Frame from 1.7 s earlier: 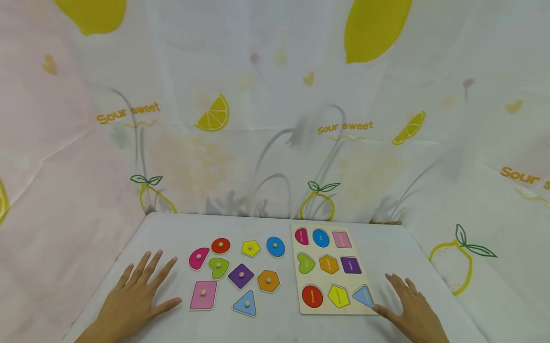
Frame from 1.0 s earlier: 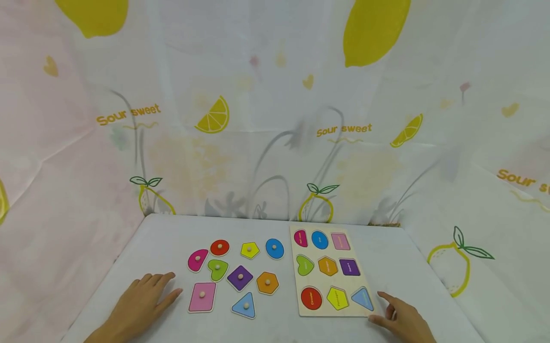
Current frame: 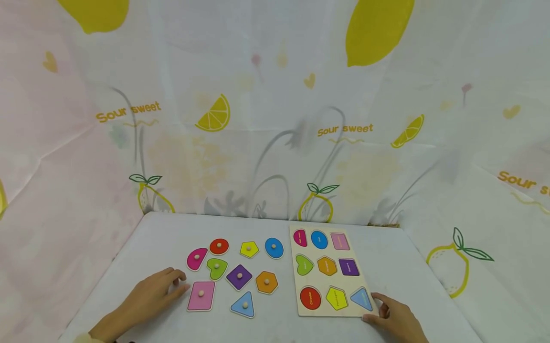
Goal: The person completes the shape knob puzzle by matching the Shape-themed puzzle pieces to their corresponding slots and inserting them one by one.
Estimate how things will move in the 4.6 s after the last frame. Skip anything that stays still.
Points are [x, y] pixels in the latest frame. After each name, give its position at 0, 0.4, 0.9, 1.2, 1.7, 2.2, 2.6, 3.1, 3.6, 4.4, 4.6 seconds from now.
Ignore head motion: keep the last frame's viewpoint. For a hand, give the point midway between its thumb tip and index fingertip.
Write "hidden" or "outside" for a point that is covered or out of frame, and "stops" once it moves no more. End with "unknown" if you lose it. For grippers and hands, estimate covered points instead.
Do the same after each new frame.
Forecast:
left hand: [182, 288] [185, 274] [191, 259] [195, 249] [204, 243] [210, 245] [213, 246] [214, 248] [214, 248] [216, 249] [219, 251]

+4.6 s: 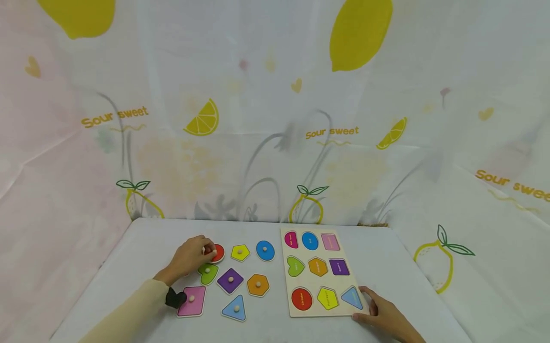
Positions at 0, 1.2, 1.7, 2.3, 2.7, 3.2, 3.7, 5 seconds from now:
red circle puzzle piece: [216, 252] [238, 261] [248, 266] [263, 270] [272, 276] [285, 281] [295, 288] [302, 299]
left hand: [210, 255] [233, 265] [242, 269] [258, 273] [268, 278] [280, 283] [291, 290] [299, 302]

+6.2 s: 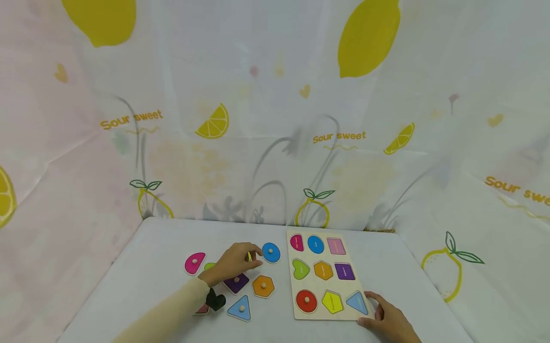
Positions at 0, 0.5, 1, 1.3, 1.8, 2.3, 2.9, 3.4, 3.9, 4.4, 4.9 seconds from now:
yellow pentagon puzzle piece: [247, 255] [247, 255] [247, 255] [247, 255] [246, 253] [248, 255] [253, 262] [266, 269] [275, 273] [287, 278] [300, 286]
left hand: [257, 261] [240, 253] [240, 255] [241, 255] [242, 255] [243, 256] [249, 265] [261, 270] [271, 275] [284, 278] [296, 286]

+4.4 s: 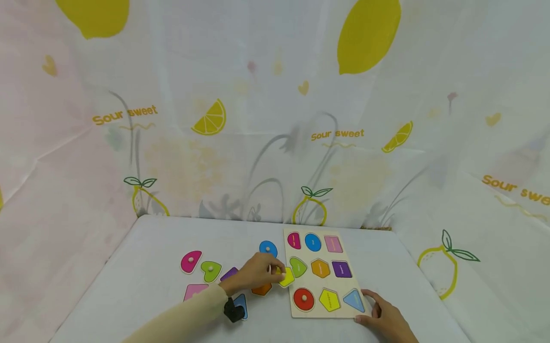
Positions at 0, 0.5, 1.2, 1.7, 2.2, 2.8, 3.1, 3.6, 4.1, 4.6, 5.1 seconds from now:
yellow pentagon puzzle piece: [284, 276] [297, 285] [314, 295] [325, 298] stops
left hand: [281, 277] [294, 285] [310, 296] [320, 298] [326, 301] [327, 301] [321, 298] [290, 284] [270, 278] [250, 281] [239, 295]

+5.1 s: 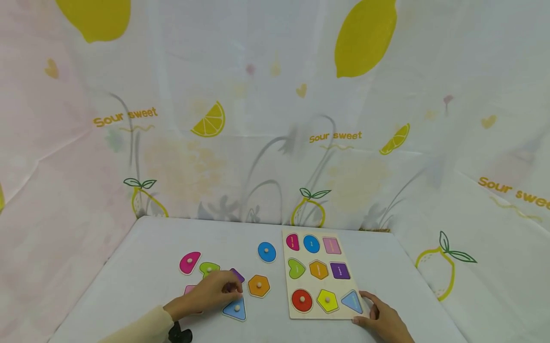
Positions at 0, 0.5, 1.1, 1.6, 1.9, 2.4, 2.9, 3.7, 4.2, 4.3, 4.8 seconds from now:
light blue triangle puzzle piece: [236, 309] [236, 309] [237, 309] [237, 309] [238, 308] [238, 308] [246, 303] [257, 309] [256, 311] [257, 311] [263, 309]
left hand: [237, 296] [233, 304] [234, 310] [235, 311] [236, 309] [235, 310] [241, 305] [254, 311] [252, 313] [252, 313] [259, 310]

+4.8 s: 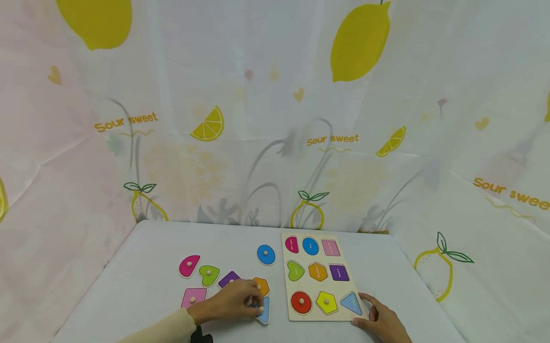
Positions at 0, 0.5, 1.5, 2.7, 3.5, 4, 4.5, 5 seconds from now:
light blue triangle puzzle piece: [262, 311] [272, 305] [298, 302] [334, 300] [353, 305] stops
left hand: [258, 312] [269, 307] [293, 304] [329, 301] [347, 305] [352, 303] [349, 304] [347, 304]

